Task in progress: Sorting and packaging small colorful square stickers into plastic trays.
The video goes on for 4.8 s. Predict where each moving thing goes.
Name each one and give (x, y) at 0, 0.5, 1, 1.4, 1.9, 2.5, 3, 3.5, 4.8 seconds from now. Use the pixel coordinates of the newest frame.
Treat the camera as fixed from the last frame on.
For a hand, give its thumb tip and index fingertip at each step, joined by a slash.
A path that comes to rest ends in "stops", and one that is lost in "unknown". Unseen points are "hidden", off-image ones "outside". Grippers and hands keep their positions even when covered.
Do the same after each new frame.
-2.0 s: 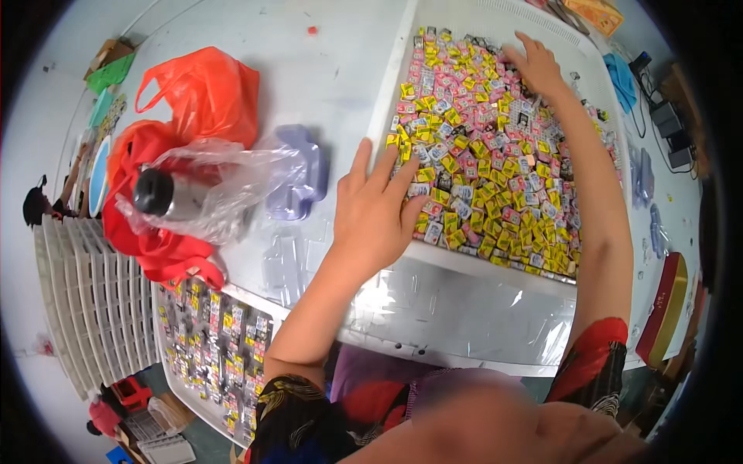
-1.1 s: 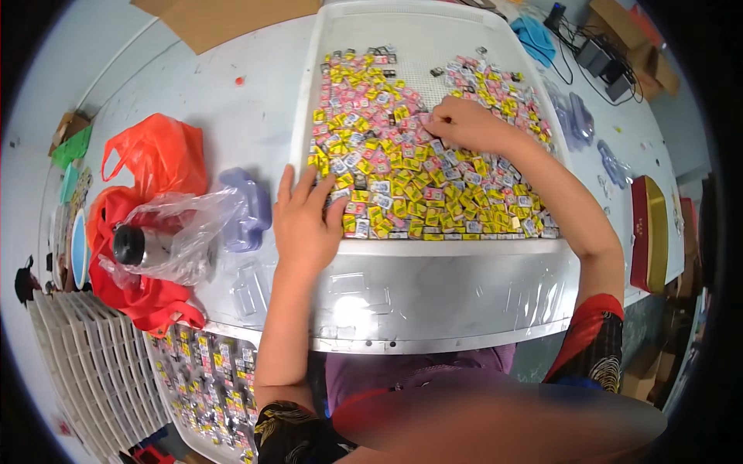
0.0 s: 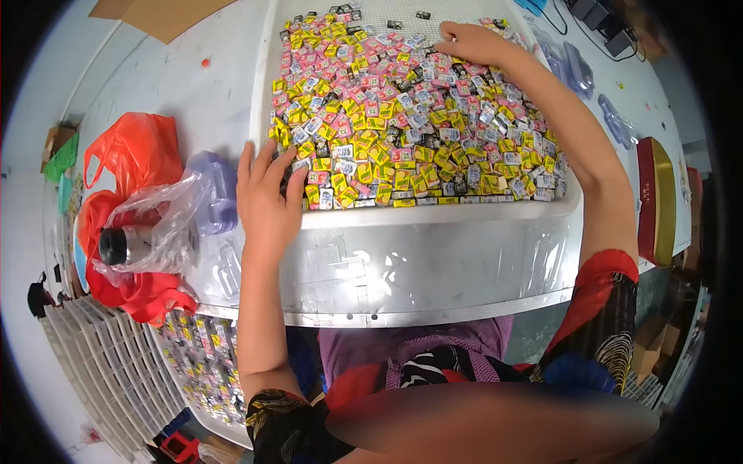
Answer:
black square sticker: hidden hidden hidden (557, 250) (522, 264) (487, 276) (484, 275) (483, 271) (489, 284)
left hand: (298, 172)/(289, 154) (303, 164)/(294, 143) (329, 164)/(325, 138) (418, 137)/(416, 132) (454, 277)/(455, 269) (466, 279)/(468, 278) (463, 272)/(467, 258) (455, 267)/(461, 257) (503, 180)/(511, 170)
right hand: (435, 47)/(456, 44) (445, 120)/(457, 117) (513, 130)/(505, 110) (545, 227)/(554, 192) (485, 254)/(471, 243) (494, 252)/(486, 233) (484, 265)/(480, 252) (480, 265)/(478, 252) (528, 185)/(526, 181)

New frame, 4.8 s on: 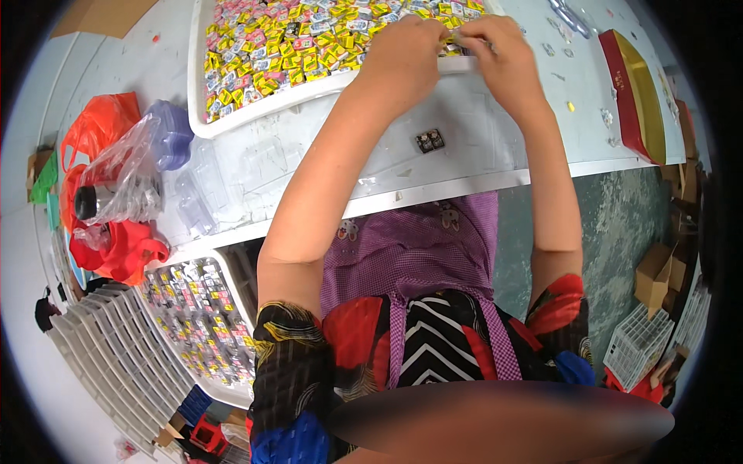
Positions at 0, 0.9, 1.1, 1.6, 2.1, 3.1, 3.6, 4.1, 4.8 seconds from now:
white-blue square sticker: (456, 37) (417, 158) (412, 156) stops
yellow square sticker: hidden hidden hidden (456, 36) (431, 140) (397, 172) stops
yellow square sticker: hidden hidden hidden hidden (385, 166) (387, 187) (382, 185) (376, 178) (374, 179)
left hand: (431, 48)/(439, 39) (404, 163)/(398, 162) (393, 146)/(393, 136) (437, 44)/(434, 32) (380, 161)/(385, 148) (375, 195)/(380, 182) (374, 192)/(377, 178) (373, 200)/(388, 178) (380, 192)/(402, 165)
right hand: (460, 46)/(456, 42) (426, 154)/(419, 148) (464, 90)/(460, 78) (459, 50)/(457, 38) (437, 154)/(429, 130) (419, 142)/(411, 126) (392, 42)/(405, 34) (383, 36)/(393, 33) (362, 30)/(376, 26)

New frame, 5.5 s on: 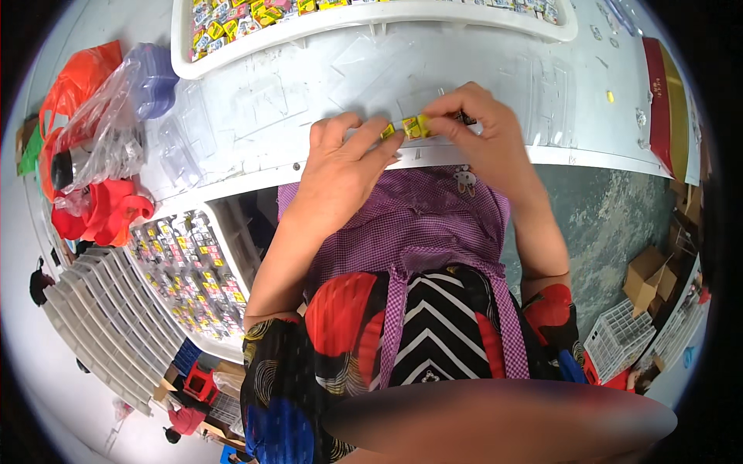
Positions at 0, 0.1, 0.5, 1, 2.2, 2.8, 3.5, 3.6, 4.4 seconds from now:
left hand: (385, 164)/(397, 140) (385, 164)/(394, 141) (381, 161)/(387, 145) (374, 165)/(379, 145) (388, 173)/(395, 145) (418, 164)/(430, 128) (413, 165)/(431, 146) (413, 165)/(431, 146) (409, 169)/(418, 142)
right hand: (431, 123)/(428, 112) (414, 133)/(411, 124) (397, 130)/(393, 122) (441, 135)/(433, 120) (444, 157)/(428, 124) (462, 144)/(450, 108) (441, 123)/(440, 113) (442, 123)/(441, 113) (434, 164)/(427, 129)

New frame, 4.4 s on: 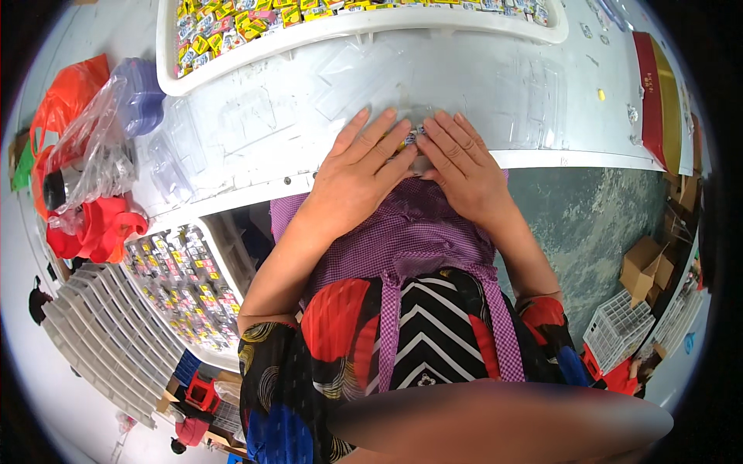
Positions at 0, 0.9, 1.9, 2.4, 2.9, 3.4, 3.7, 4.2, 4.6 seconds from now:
yellow square sticker: hidden hidden hidden hidden outside (315, 2) (346, 46) (378, 103) (308, 2)
white-blue square sticker: hidden hidden hidden hidden hidden hidden hidden (436, 92) (449, 78)
left hand: (400, 177)/(408, 150) (407, 191)/(415, 133) outside outside outside outside (336, 38)/(338, 19) (375, 112)/(380, 93) (300, 11)/outside
right hand: (425, 171)/(417, 136) (434, 159)/(423, 144) outside outside outside outside outside (442, 92)/(434, 76) (455, 73)/(443, 63)

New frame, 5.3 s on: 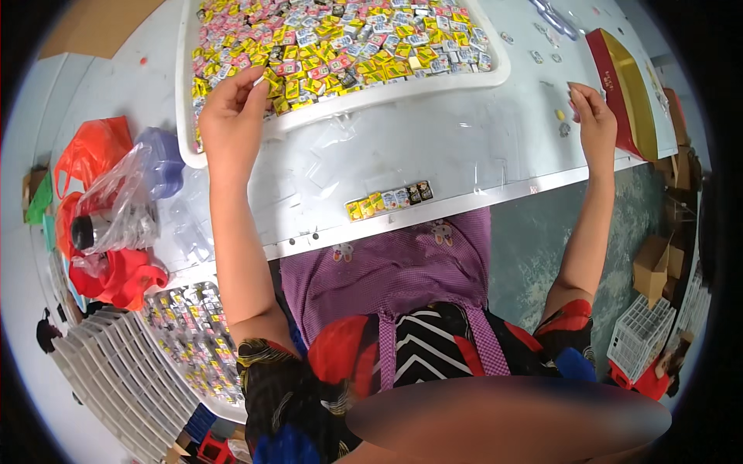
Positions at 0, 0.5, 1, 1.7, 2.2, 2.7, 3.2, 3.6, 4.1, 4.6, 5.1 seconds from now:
yellow square sticker: (377, 202) (377, 202) (377, 202) (377, 202) (377, 202) (377, 202) (377, 202) (377, 202) (377, 202) (377, 202) (299, 231)
yellow square sticker: (354, 211) (354, 211) (354, 211) (354, 211) (354, 211) (354, 211) (354, 211) (354, 211) (354, 211) (354, 211) (287, 247)
pink square sticker: (462, 88) (482, 43) (458, 75) (405, 166) hidden hidden hidden hidden hidden hidden hidden
black square sticker: hidden (347, 80) (347, 80) (370, 68) (372, 104) (385, 183) (377, 179) (378, 181) (377, 179) (385, 180) (333, 190)
pink square sticker: hidden hidden hidden hidden hidden hidden (362, 176) (369, 177) (373, 179) (376, 181) (329, 194)
left hand: (256, 88)/(253, 76) (331, 69)/(336, 56) (339, 76)/(337, 70) (366, 64)/(358, 64) (362, 102)/(365, 91) (378, 184)/(379, 174) (357, 176)/(361, 168) (368, 181)/(368, 167) (366, 186)/(367, 179) (338, 189)/(341, 175) (381, 170)/(378, 168)
right hand: (566, 90)/(562, 80) (481, 52)/(471, 29) (461, 78)/(450, 60) (409, 165)/(403, 157) (399, 180)/(396, 174) (399, 178)/(395, 171) (388, 216)/(376, 190) (388, 222)/(377, 190) (387, 221)/(378, 190) (392, 216)/(380, 189) (410, 201)/(407, 165)

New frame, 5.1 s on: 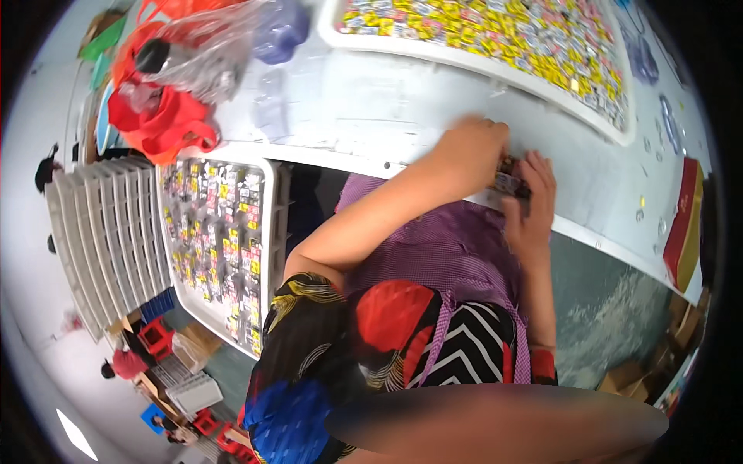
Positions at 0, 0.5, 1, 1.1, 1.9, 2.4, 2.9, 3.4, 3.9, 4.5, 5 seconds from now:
clear plastic blister tray: (506, 177) (327, 137) (356, 120) (363, 117) (372, 119) (381, 113) stops
black square sticker: hidden (355, 109) (379, 93) (385, 90) (396, 99) stops
black square sticker: hidden (348, 119) (374, 103) (381, 100) (389, 107) stops
white-blue square sticker: hidden (339, 130) (368, 113) (375, 110) (382, 116) stops
white-blue square sticker: hidden (330, 141) (362, 124) (369, 120) stops
yellow square sticker: (401, 160) (321, 152) (354, 134) (361, 130) stops
yellow square sticker: (380, 167) (306, 171) (342, 153) (349, 151) stops
pink square sticker: hidden (323, 119) (353, 104) (360, 102) (366, 106) stops
black square sticker: (447, 144) (397, 128) (348, 116) (354, 113) stops
pink square sticker: (438, 144) (390, 133) (343, 126) (349, 123) stops
black square sticker: hidden hidden hidden hidden hidden hidden (472, 100) (478, 155) stops
yellow square sticker: hidden hidden hidden hidden hidden hidden hidden hidden (539, 212) (492, 194) (516, 176)
left hand: (494, 152)/(492, 149) (298, 131)/(296, 134) (326, 119)/(324, 124) (334, 116)/(331, 120) (341, 112)/(341, 108) (456, 3)/outside (465, 109)/(480, 87) (468, 162)/(479, 148) (469, 161)/(482, 154) (476, 166)/(483, 148) (466, 150)/(471, 142)
right hand: (503, 193)/(521, 161) (438, 165)/(435, 135) (474, 177)/(470, 150) (480, 181)/(477, 154) (524, 30)/(527, 12) (526, 33)/(525, 28) (507, 139)/(505, 124) (492, 153)/(492, 139) (539, 183)/(539, 171) (488, 161)/(489, 151) (518, 150)/(524, 136)

